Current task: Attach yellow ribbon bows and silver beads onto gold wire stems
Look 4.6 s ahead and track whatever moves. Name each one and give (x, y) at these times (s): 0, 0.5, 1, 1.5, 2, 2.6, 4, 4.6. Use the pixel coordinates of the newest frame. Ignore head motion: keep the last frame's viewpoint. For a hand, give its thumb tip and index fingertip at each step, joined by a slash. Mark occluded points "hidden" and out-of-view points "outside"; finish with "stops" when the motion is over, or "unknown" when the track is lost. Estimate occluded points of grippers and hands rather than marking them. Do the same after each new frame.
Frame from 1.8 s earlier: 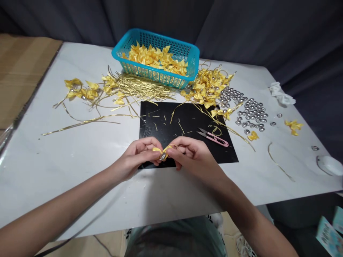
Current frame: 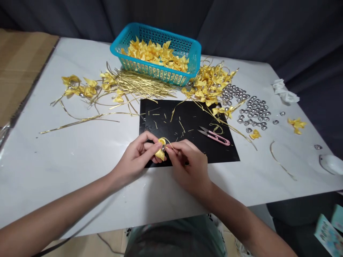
yellow ribbon bow with silver bead: (161, 149) (162, 152) (165, 156) (165, 157) (167, 155) (170, 158) (166, 156) (167, 153)
thin gold wire: (168, 142) (170, 141) (173, 143) (170, 145) (173, 146) (198, 150) (201, 151) (171, 143)
left hand: (165, 144)/(159, 146) (165, 146)/(161, 149) (167, 151)/(164, 155) (167, 153)/(164, 156) (167, 151)/(164, 155) (169, 155)/(169, 156) (165, 153)/(170, 156) (168, 154)/(170, 150)
right hand: (168, 151)/(165, 151) (163, 149)/(166, 155) (173, 141)/(180, 152) (168, 152)/(173, 157) (173, 146)/(177, 154) (222, 139)/(226, 154) (255, 142)/(252, 148) (168, 151)/(169, 160)

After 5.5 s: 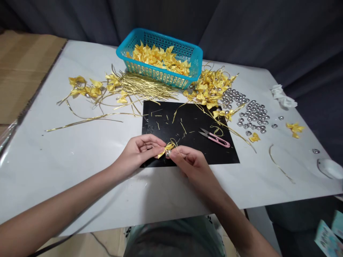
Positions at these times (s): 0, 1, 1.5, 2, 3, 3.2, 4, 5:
yellow ribbon bow with silver bead: (167, 150) (167, 150) (172, 153) (171, 151) (163, 150) (165, 157) (170, 155) (169, 153)
thin gold wire: (174, 142) (201, 132) (203, 137) (205, 142) (173, 149) (167, 150) (178, 146) (172, 131)
left hand: (166, 148)/(165, 147) (168, 151)/(166, 149) (169, 154)/(168, 156) (167, 152)/(169, 149) (160, 144)/(162, 148) (164, 148)/(165, 153) (169, 161)/(170, 151) (165, 162)/(173, 143)
right hand: (168, 151)/(169, 161) (239, 124)/(235, 129) unknown

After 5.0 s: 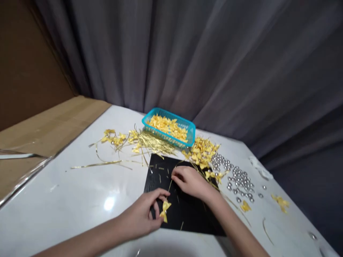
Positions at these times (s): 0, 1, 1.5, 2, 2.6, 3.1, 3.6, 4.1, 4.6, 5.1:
yellow ribbon bow with silver bead: (165, 210) hidden hidden hidden (162, 196) stops
thin gold wire: (170, 186) (172, 155) (182, 191) (211, 203) (201, 189) (193, 189) (189, 188) (194, 198) (191, 201) (189, 201)
left hand: (160, 220)/(170, 198) outside unknown
right hand: (173, 177)/(173, 181) (171, 148)/(170, 144) (199, 189)/(194, 188) (218, 191)/(210, 181) (210, 189)/(205, 189) (202, 179)/(202, 182) (201, 190)/(198, 189) (198, 191)/(195, 192) (197, 195)/(195, 196) (191, 204)/(190, 205)

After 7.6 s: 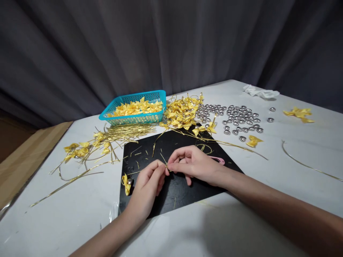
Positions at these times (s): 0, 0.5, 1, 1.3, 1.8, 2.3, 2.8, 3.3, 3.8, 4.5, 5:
yellow ribbon bow with silver bead: (127, 183) (127, 183) (127, 180) (127, 178) (151, 192) (156, 172) (158, 168) (164, 175) (163, 168) (157, 176) (161, 176)
thin gold wire: (166, 166) (167, 166) (163, 161) (162, 162) (160, 172) (168, 170) (169, 167) (170, 175) (173, 164) (165, 173) (167, 185)
left hand: (166, 162)/(167, 175) (167, 162)/(168, 176) (153, 162)/(146, 158) (134, 180)/(118, 193) (158, 184)/(161, 189) (160, 183)/(155, 173) (155, 166)/(156, 162) (164, 164)/(164, 167) (164, 177)/(163, 161) (154, 166)/(157, 157) (164, 163)/(161, 163)
right hand: (166, 168)/(169, 168) (163, 168)/(169, 167) (170, 153)/(173, 158) (168, 157)/(171, 162) (160, 173)/(165, 179) (162, 162)/(169, 166) (164, 158)/(172, 162) (163, 166)/(167, 173) (170, 156)/(175, 158) (165, 166)/(163, 168) (158, 174)/(163, 176)

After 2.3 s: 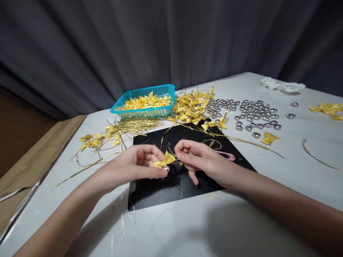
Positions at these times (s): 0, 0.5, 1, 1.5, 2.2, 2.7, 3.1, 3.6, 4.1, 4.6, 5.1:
yellow ribbon bow with silver bead: (165, 162) (168, 159) (174, 164) (172, 159) (166, 167) (170, 166) (170, 163) (168, 150) (171, 152) (166, 153) (170, 158)
thin gold wire: (177, 161) (179, 157) (179, 165) (182, 155) (174, 164) (175, 175) (175, 178) (173, 169) (174, 170) (169, 166) (182, 157)
left hand: (169, 173)/(164, 164) (164, 157)/(166, 153) (173, 156)/(173, 159) (172, 168)/(172, 153) (163, 157)/(166, 149) (173, 154)/(170, 155) (172, 165)/(174, 153) (168, 152)/(163, 148) (172, 158)/(170, 144) (165, 153)/(163, 150) (171, 160)/(169, 155)
right hand: (171, 153)/(178, 157) (175, 149)/(181, 154) (173, 156)/(177, 163) (180, 147)/(184, 150) (173, 157)/(171, 160) (167, 164)/(172, 167) (169, 156)/(173, 162) (172, 150)/(174, 155) (169, 159)/(172, 162) (170, 163)/(172, 167) (178, 150)/(183, 151)

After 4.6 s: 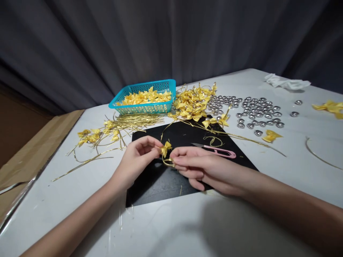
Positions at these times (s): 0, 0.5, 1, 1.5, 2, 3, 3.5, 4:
yellow ribbon bow with silver bead: (166, 149) (169, 155) (161, 145) (163, 146) (175, 159) (172, 156) stops
thin gold wire: (169, 163) (182, 153) (177, 156) (190, 158) (177, 167) stops
left hand: (165, 149)/(163, 147) (171, 156)/(169, 152) (163, 146)/(160, 144) (164, 147)/(159, 144) (176, 163)/(172, 153) (173, 154)/(171, 155) stops
right hand: (170, 159)/(172, 164) (179, 146)/(183, 148) (181, 161)/(189, 165) (198, 120)/(200, 123) (179, 151)/(179, 156) (177, 155)/(178, 159) (180, 151)/(181, 156) (175, 157)/(177, 162)

